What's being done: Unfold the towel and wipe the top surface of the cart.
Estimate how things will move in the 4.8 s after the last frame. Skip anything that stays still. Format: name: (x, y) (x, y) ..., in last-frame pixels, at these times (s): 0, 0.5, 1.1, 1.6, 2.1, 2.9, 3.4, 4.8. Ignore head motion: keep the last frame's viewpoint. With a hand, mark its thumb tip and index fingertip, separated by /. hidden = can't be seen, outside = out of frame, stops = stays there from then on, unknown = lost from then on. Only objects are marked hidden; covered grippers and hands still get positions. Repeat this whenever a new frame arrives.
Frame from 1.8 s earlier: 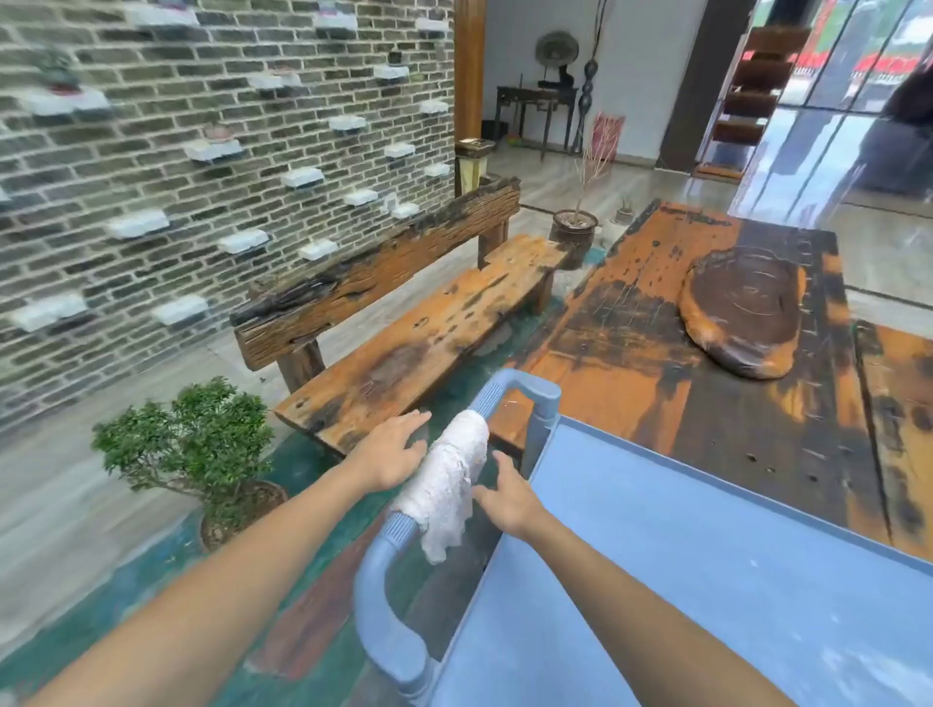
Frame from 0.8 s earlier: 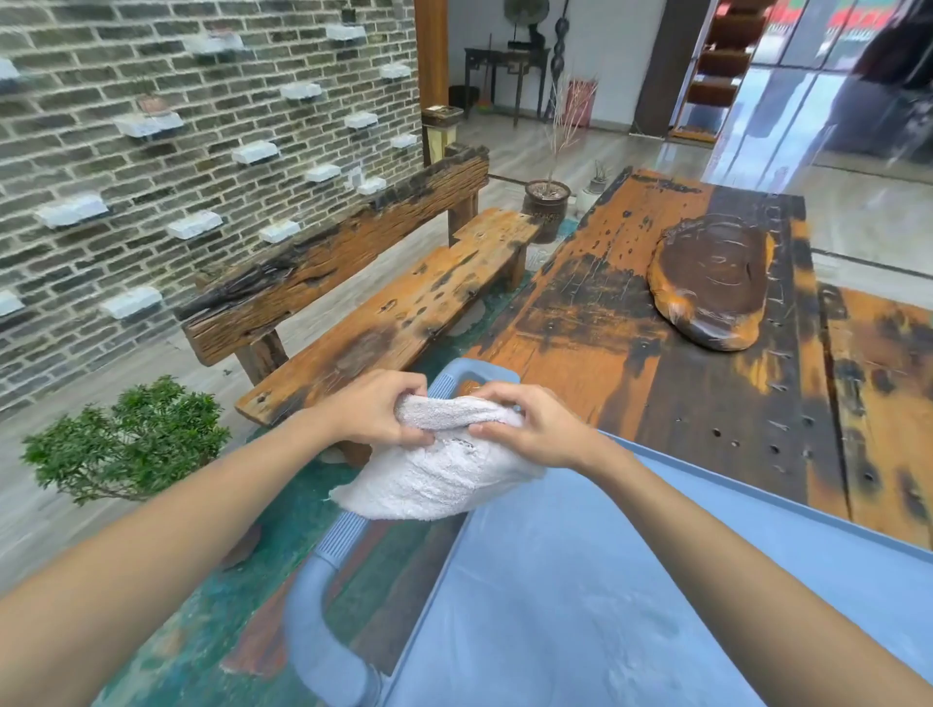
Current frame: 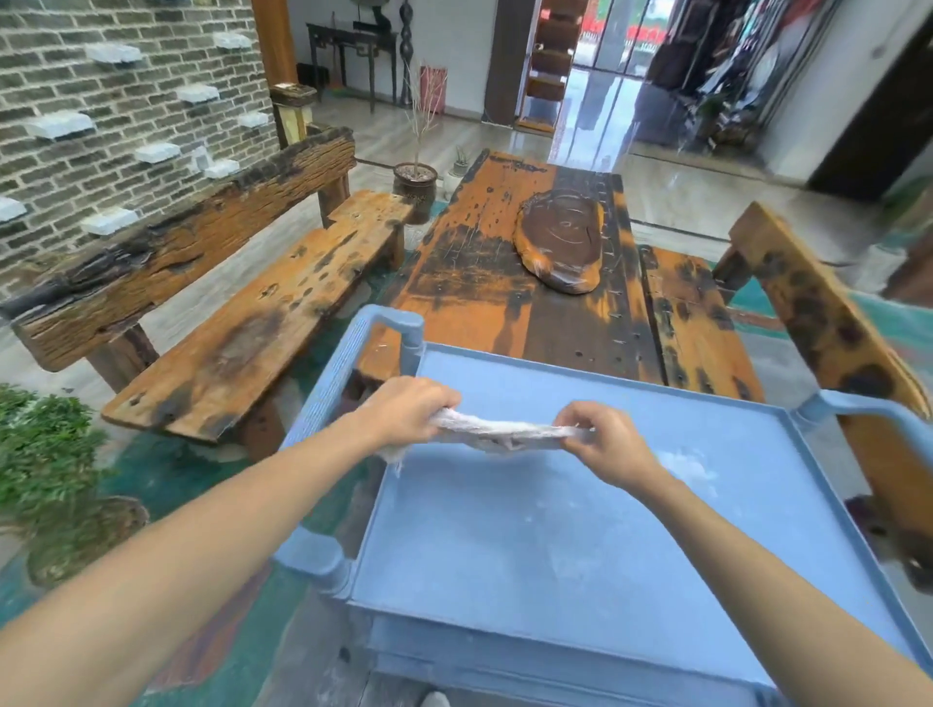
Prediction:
white towel: (499, 433) (463, 548) (460, 542) (469, 415) (479, 389) (619, 430) (732, 443) (787, 510)
left hand: (437, 422)/(435, 417) (432, 555)/(398, 565) (409, 399)/(398, 384) (402, 404)/(407, 397) (407, 431)/(417, 379) (592, 428)/(586, 417) (692, 443)/(688, 424) (528, 399)/(508, 385)
right hand: (567, 445)/(558, 437) (517, 575)/(523, 584) (422, 570)/(393, 542) (433, 414)/(417, 400) (440, 379)/(432, 361) (598, 401)/(598, 385) (759, 413)/(756, 408) (754, 458)/(751, 445)

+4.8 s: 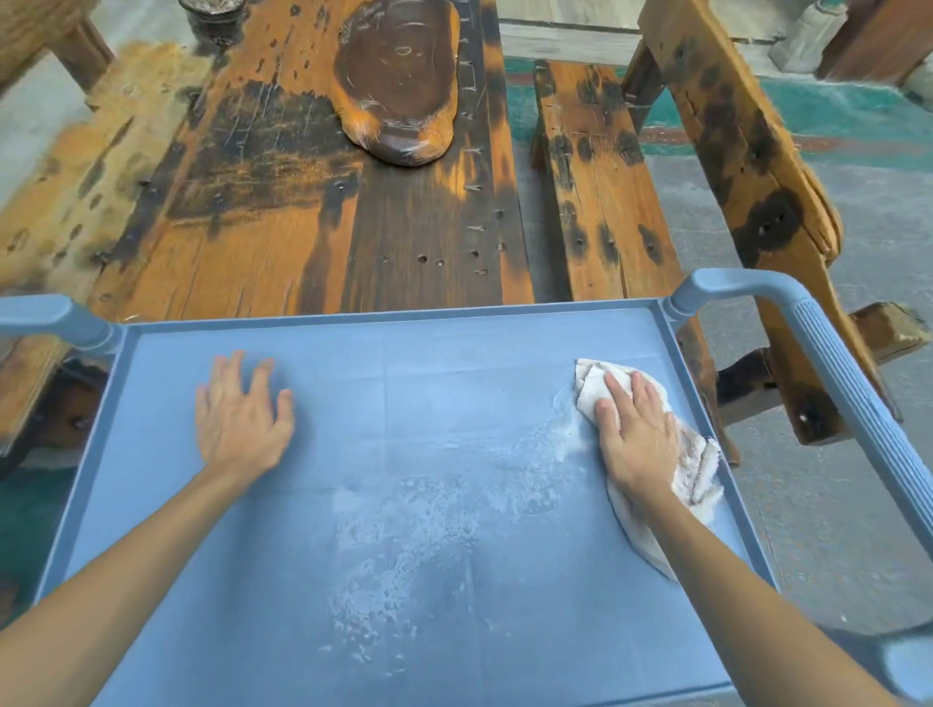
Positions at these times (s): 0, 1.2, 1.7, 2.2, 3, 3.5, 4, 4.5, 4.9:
white towel: (650, 455) (339, 442) (211, 477) (207, 575) (328, 588) (560, 487) (648, 494) (686, 611) (674, 610)
left hand: (282, 397)/(264, 373) (90, 451)/(88, 413) (96, 449)/(87, 408) (129, 452)/(96, 410) (303, 457)/(286, 447) (444, 452)/(435, 432) (456, 452)/(442, 435) (399, 522)/(409, 499) (144, 579)/(119, 537)
right hand: (608, 401)/(611, 375) (293, 405)/(291, 367) (117, 542)/(105, 511) (118, 691)/(135, 693) (288, 630)/(281, 557) (528, 499)/(527, 445) (656, 501)/(693, 465) (669, 620)/(722, 684) (642, 588)/(641, 542)

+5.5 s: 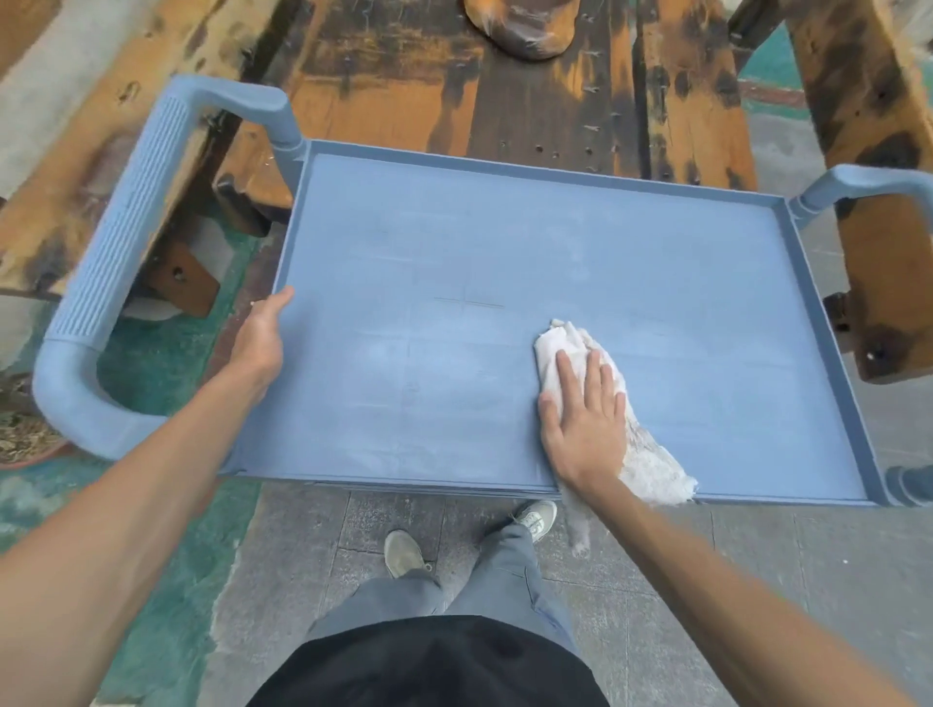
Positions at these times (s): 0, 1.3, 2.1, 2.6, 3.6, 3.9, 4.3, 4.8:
white towel: (598, 415) (328, 407) (367, 215) (369, 203) (584, 215) (679, 227) (770, 247) (776, 275)
left hand: (291, 290)/(287, 301) (250, 272)/(270, 286) (301, 286)/(289, 277) (384, 270)/(332, 242) (562, 231)/(529, 205) (642, 236)/(627, 202) (727, 236)/(746, 205) (736, 253)/(752, 226)
right hand: (552, 394)/(567, 355) (316, 432)/(275, 438) (332, 204)/(329, 178) (347, 230)/(312, 211) (550, 211)/(539, 194) (647, 218)/(639, 208) (757, 221)/(761, 208) (759, 250)/(772, 233)

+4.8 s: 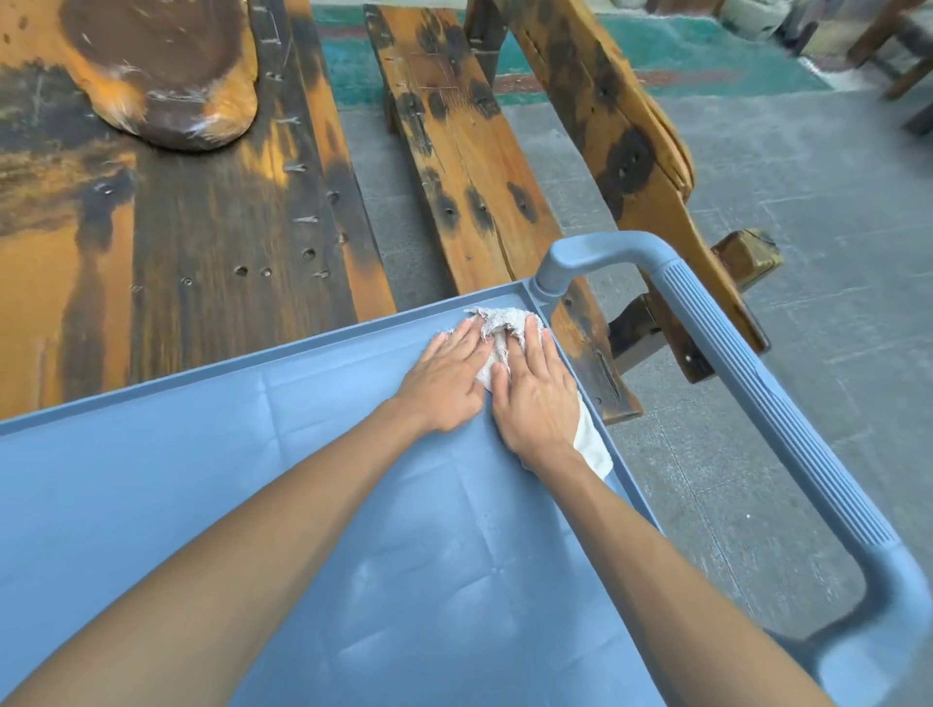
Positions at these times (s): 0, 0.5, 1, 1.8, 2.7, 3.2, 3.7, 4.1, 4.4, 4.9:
white towel: (534, 386) (543, 458) (430, 524) outside outside (570, 616) outside outside outside outside
left hand: (479, 377)/(488, 330) (475, 445)/(484, 395) (312, 521)/(328, 459) outside outside (534, 646)/(521, 568) outside outside outside outside
right hand: (503, 365)/(514, 331) (505, 440)/(532, 402) (339, 514)/(380, 459) outside outside outside/(517, 659) (589, 651)/(562, 575) outside outside outside

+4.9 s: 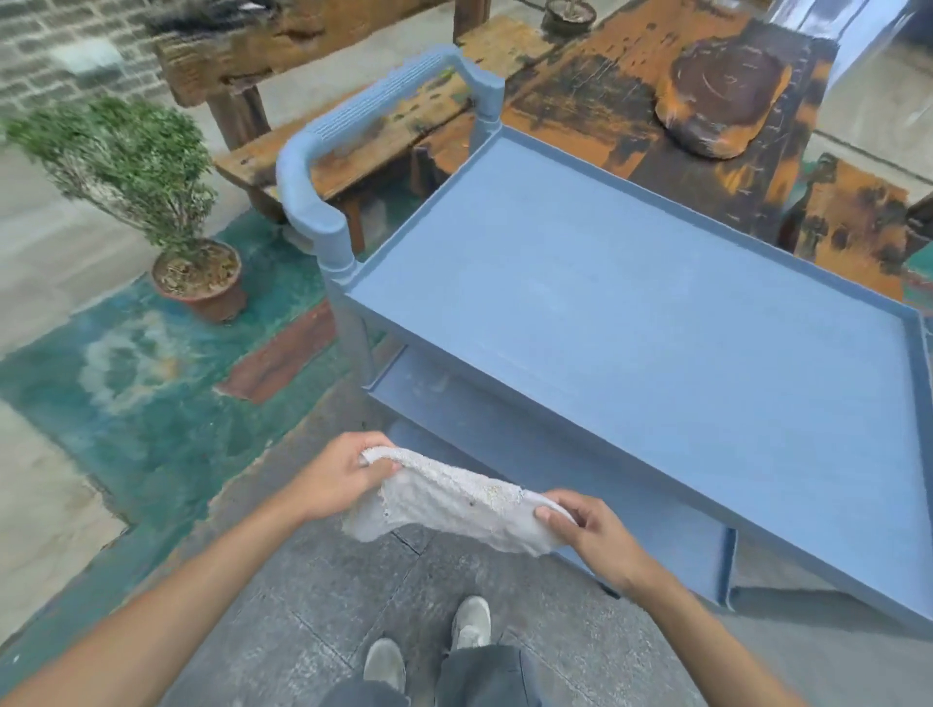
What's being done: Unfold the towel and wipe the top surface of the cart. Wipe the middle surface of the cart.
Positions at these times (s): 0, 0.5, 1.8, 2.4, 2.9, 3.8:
white towel: (455, 503) (456, 426) (432, 408) (471, 338) (485, 302) (473, 285)
left hand: (399, 467)/(400, 474) (421, 390)/(422, 394) (422, 319)/(419, 326) (444, 340)/(439, 340) (445, 327)/(425, 328) (448, 322)/(419, 315)
right hand: (541, 510)/(530, 520) (509, 406)/(500, 407) (401, 398)/(384, 386) (446, 320)/(440, 307) (465, 279)/(463, 268) (461, 261)/(457, 257)

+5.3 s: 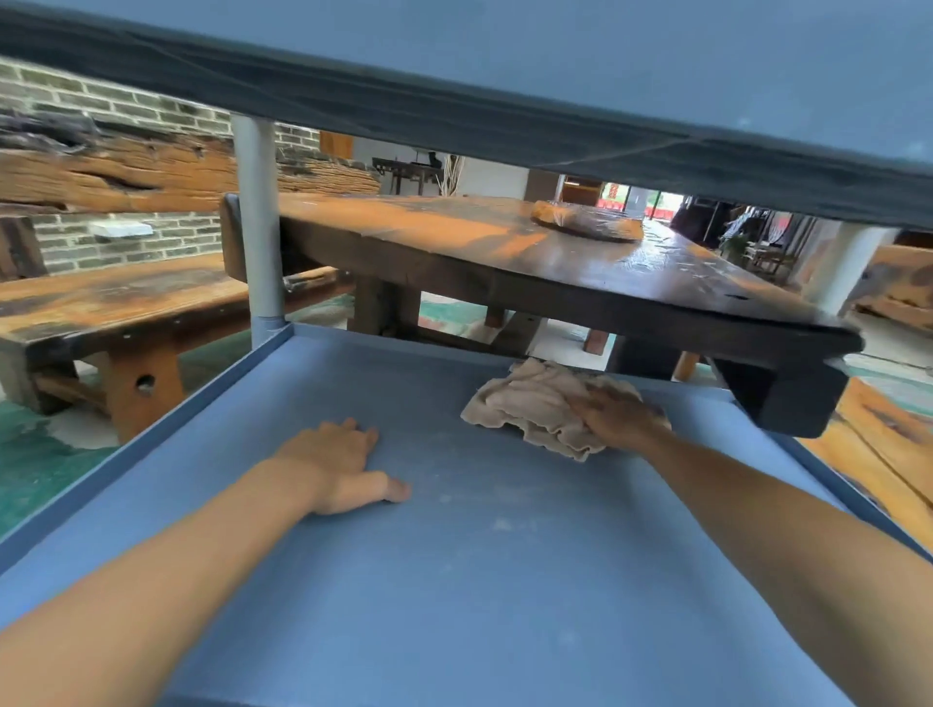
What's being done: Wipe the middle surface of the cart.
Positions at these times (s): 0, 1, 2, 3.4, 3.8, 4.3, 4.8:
white towel: (551, 408) (586, 408) (604, 449) (776, 503) (814, 538) (879, 604) (904, 667)
left hand: (407, 485)/(380, 431) (403, 480)/(378, 419) (349, 560)/(361, 467) (360, 541)/(358, 463) (358, 555)/(356, 469) (340, 597)/(351, 485) (316, 625)/(331, 505)
right hand: (570, 392)/(583, 382) (615, 403)/(625, 391) (579, 441)/(597, 421) (789, 511)/(823, 530) (840, 552)/(899, 593) (931, 636)/outside outside

